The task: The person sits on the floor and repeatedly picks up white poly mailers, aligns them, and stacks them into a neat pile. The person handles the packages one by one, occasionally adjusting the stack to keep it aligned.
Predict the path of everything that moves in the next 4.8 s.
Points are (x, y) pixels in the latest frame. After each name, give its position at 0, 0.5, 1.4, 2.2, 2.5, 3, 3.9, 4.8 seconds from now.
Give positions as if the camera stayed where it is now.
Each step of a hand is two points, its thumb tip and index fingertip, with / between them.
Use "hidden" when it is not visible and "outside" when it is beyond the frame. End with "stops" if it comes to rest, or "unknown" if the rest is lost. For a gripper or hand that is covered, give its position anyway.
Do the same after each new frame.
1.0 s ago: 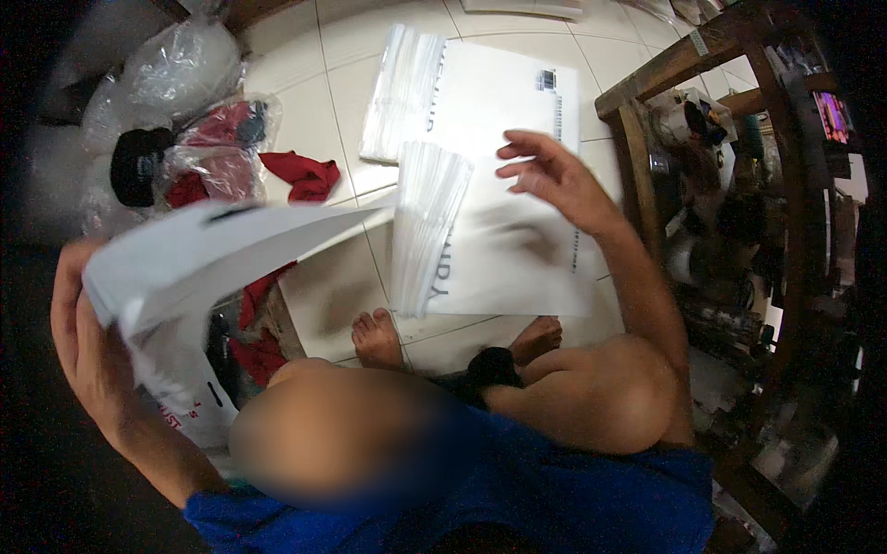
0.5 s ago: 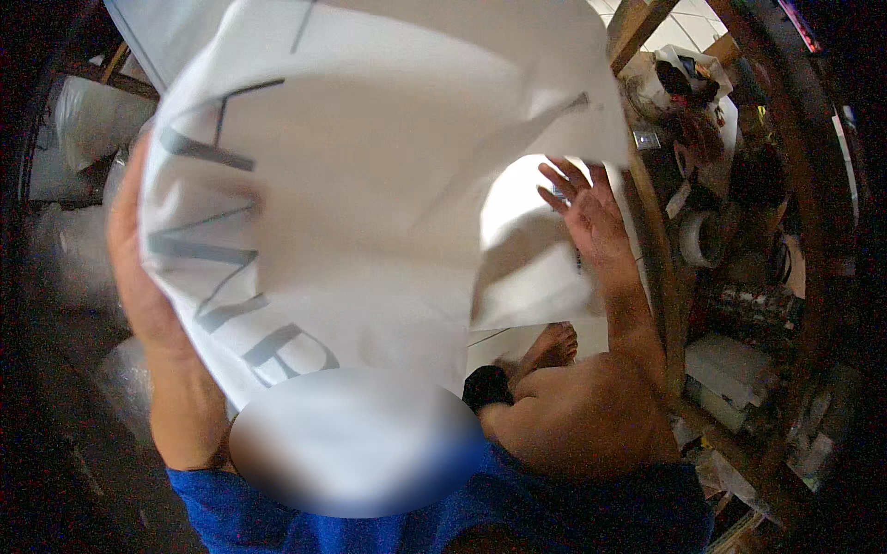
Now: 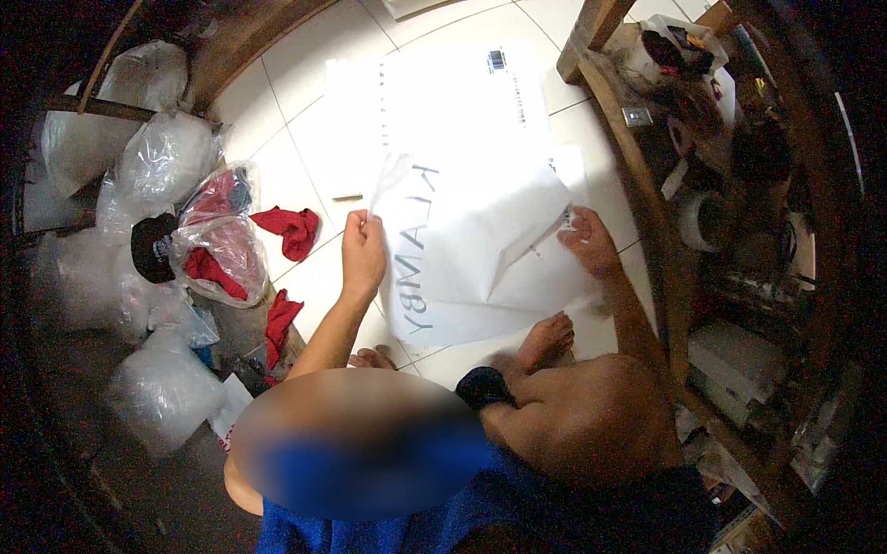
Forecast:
white KLAMBY poly mailer: (478, 249) (461, 248) (500, 245) (482, 246) hidden hidden hidden hidden
stack of white poly mailers: hidden hidden hidden (482, 246) (488, 243) (486, 243) (458, 230) (267, 232)
left hand: (371, 217)/(375, 220) (362, 236)/(363, 237) (437, 250)/(435, 241) (393, 233)/(368, 213) (400, 227)/(365, 214) (399, 224)/(356, 209) (401, 205)/(388, 193) unknown
right hand: (559, 236)/(576, 208) (556, 239)/(583, 209) (578, 228)/(594, 212) (572, 230)/(602, 208) (573, 223)/(600, 206) (568, 225)/(572, 217) (533, 174)/(513, 143) (468, 235)/(449, 219)

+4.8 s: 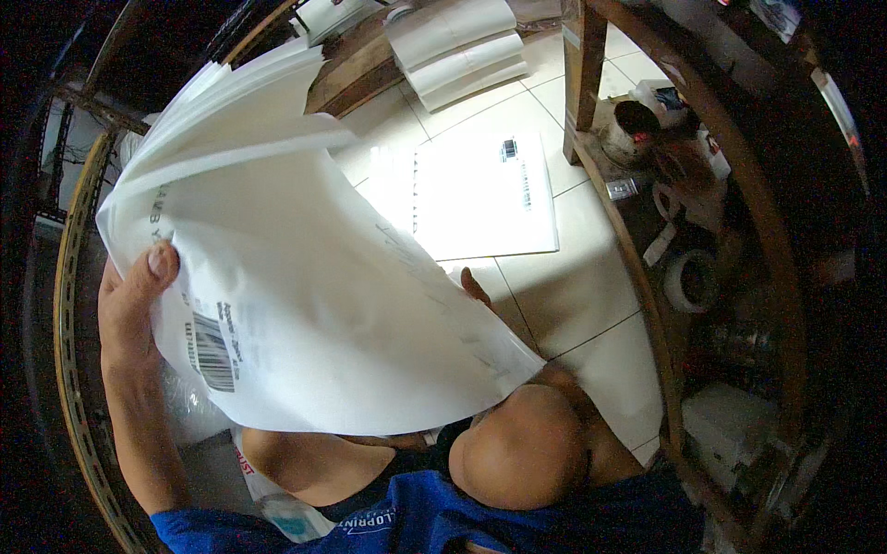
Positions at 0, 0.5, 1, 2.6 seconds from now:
stack of white poly mailers: (312, 284) (357, 284) (407, 202) (455, 206)
left hand: (160, 248)/(166, 220) (254, 287)/(252, 256) (301, 219)/(309, 210) (395, 208)/(382, 205)
right hand: (467, 303)/(460, 291) (472, 270)/(462, 260) (522, 174)/(523, 155) (532, 183)/(551, 174)

